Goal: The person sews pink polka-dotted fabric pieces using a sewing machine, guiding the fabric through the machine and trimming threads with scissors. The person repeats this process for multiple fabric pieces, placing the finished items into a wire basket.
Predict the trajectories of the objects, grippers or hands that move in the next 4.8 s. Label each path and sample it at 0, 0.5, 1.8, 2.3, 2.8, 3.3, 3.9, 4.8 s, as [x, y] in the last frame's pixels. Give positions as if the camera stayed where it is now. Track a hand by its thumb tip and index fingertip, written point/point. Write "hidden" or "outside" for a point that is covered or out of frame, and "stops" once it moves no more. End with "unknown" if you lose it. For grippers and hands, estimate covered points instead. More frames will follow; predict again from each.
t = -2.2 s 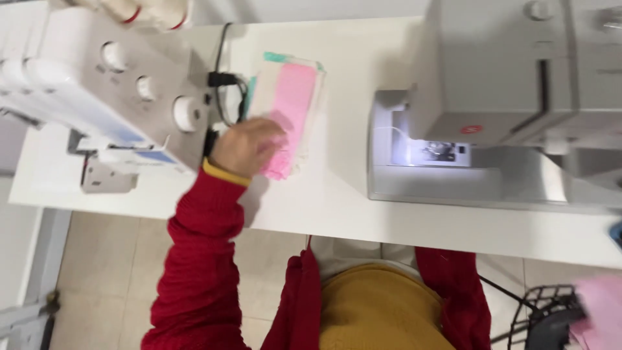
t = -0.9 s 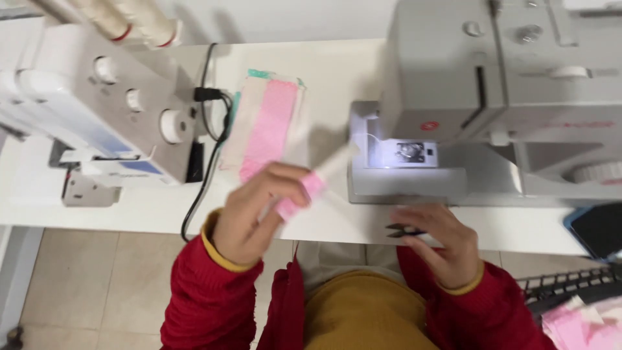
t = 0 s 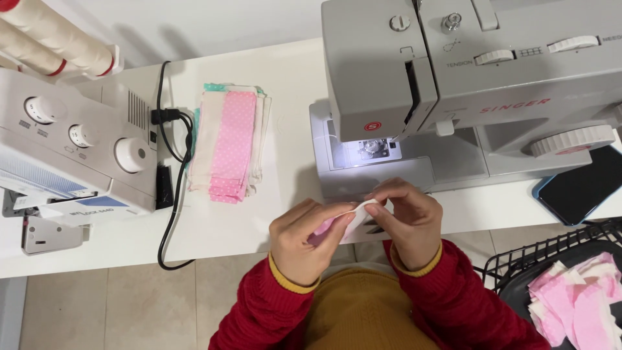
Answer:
pink polka-dot and cream fabric piece: [345, 222] [341, 224] [363, 195] [362, 185] [363, 183] [366, 177] [366, 177] [354, 190]
left hand: [350, 216]/[349, 204] [355, 210]/[356, 198] [348, 155]/[341, 143] [344, 169]/[339, 142] [367, 190]/[373, 154] [370, 183]/[371, 150] [369, 183]/[367, 152] [384, 253]/[383, 238]
right hand: [369, 207]/[374, 199] [359, 208]/[370, 205] [380, 163]/[380, 157] [380, 157]/[384, 146] [400, 153]/[397, 152] [418, 134]/[415, 117] [418, 137]/[416, 122] [395, 251]/[398, 247]

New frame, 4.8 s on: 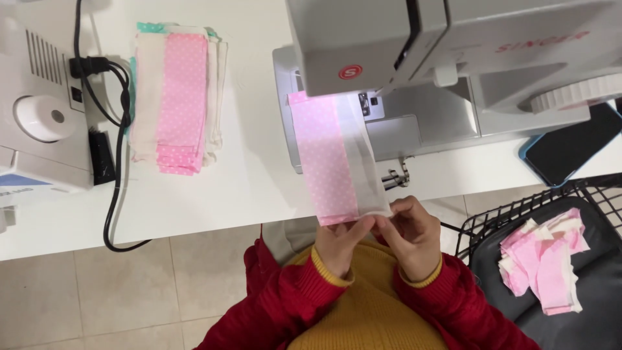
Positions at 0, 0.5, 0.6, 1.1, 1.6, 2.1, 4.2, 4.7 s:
pink polka-dot and cream fabric piece: [335, 156] [331, 157] [331, 159] [330, 158] [331, 157] [347, 162] [330, 139] [335, 144]
left hand: [368, 222]/[367, 207] [364, 216]/[356, 202] [364, 215]/[354, 198] [356, 213]/[351, 200] [357, 209]/[356, 196] [345, 145]/[343, 108] [407, 187]/[418, 155] [458, 129]/[471, 120]
right hand: [380, 221]/[384, 216] [377, 217]/[387, 211] [374, 218]/[380, 213] [371, 218]/[375, 212] [380, 219]/[372, 211] [385, 224]/[383, 214] [379, 221]/[377, 210] [372, 210]/[369, 198]

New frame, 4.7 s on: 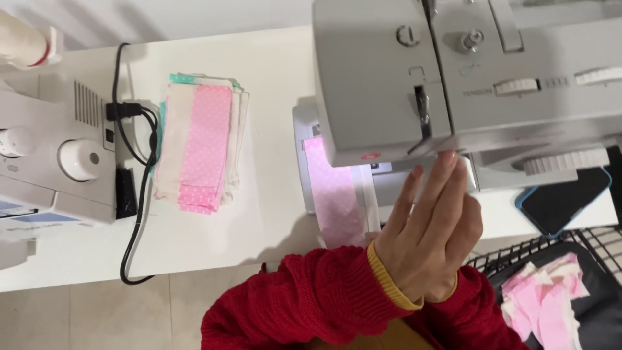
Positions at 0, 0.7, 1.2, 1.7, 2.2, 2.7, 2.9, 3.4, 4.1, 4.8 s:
pink polka-dot and cream fabric piece: [340, 192] [340, 194] [339, 202] [346, 211] [352, 205] [350, 198] [349, 191] [342, 183] [333, 173] [315, 153]
left hand: [457, 196]/[468, 190] [416, 202]/[417, 187] [446, 207]/[450, 206] [345, 193]/[354, 179] [345, 191]/[348, 173] [351, 187]/[346, 165] [354, 184]/[345, 151] [350, 211]/[347, 177] [353, 217]/[349, 178] [352, 218]/[346, 180]
right hand: [375, 258]/[372, 247] [385, 215]/[383, 207] [379, 273]/[375, 260] [382, 281]/[379, 267] [381, 271]/[380, 262] [379, 263]/[380, 254] [378, 259]/[379, 249] [377, 245]/[378, 236] [376, 229]/[371, 214] [373, 210]/[366, 193]

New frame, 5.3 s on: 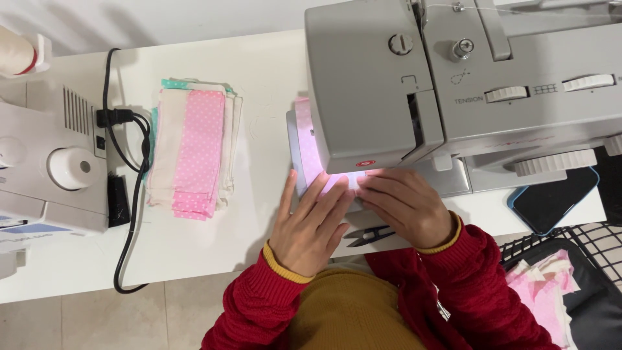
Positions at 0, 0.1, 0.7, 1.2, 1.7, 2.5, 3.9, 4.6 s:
pink polka-dot and cream fabric piece: [311, 154] [311, 153] [308, 145] [304, 138] [303, 125] [303, 121] [296, 154] [330, 192]
left hand: [342, 223]/[348, 189] [343, 222]/[347, 189] [344, 214]/[347, 180] [344, 203]/[340, 177] [347, 187]/[341, 164] [346, 178]/[342, 153] [349, 210]/[340, 181] [318, 161]/[312, 153]
right hand: [371, 202]/[365, 187] [371, 201]/[366, 185] [375, 193]/[368, 179] [374, 184]/[374, 174] [386, 180]/[384, 171] [440, 182]/[429, 170] [414, 147]/[414, 114] [380, 248]/[371, 232]

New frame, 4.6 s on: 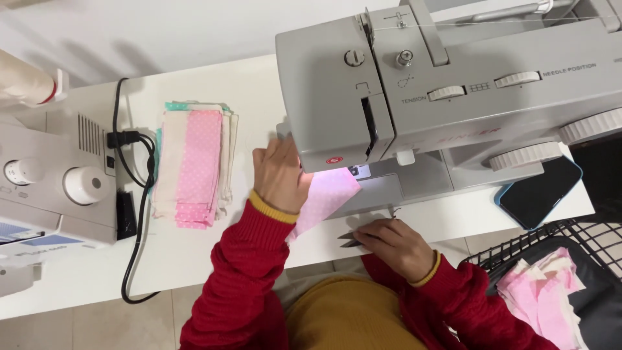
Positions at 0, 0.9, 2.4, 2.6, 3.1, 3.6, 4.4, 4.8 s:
pink polka-dot and cream fabric piece: [321, 194] [289, 230] [371, 245] [380, 243] [376, 235] [376, 235] [376, 235] [379, 245]
black thread snips: [362, 239] [316, 191] [412, 231] [424, 230] [336, 242] [324, 235] [433, 207] [435, 218]
left hand: [306, 165]/[300, 158] [278, 204]/[276, 199] [306, 241]/[307, 235] [313, 239]/[313, 232] [314, 237]/[315, 229] [311, 244]/[311, 238] [236, 113]/[243, 91] [247, 178]/[248, 157]
right hand: [368, 246]/[358, 229] [308, 200]/[329, 198] [413, 227]/[424, 220] [425, 227]/[436, 218] [337, 250]/[351, 249] [328, 242]/[339, 244] [447, 220]/[431, 201] [354, 257]/[351, 245]

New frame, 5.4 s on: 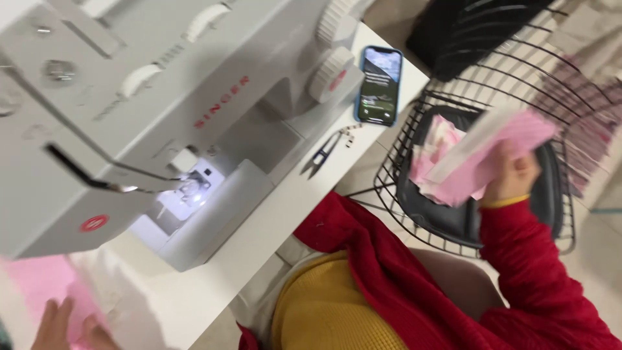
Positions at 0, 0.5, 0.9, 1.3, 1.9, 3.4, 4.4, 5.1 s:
pink polka-dot and cream fabric piece: [491, 151] [464, 164] [442, 170] stops
pink polka-dot and cream fabric piece: [49, 292] [49, 292] [49, 292] [49, 292] [44, 308] [214, 333] [249, 262] [231, 285]
right hand: [502, 153]/[498, 151] [443, 157]/[451, 136] [415, 174]/[405, 162] [386, 234]/[370, 231] [362, 214]/[353, 208] [224, 306]/[209, 293] [242, 245]/[238, 237] [221, 253]/[218, 246]

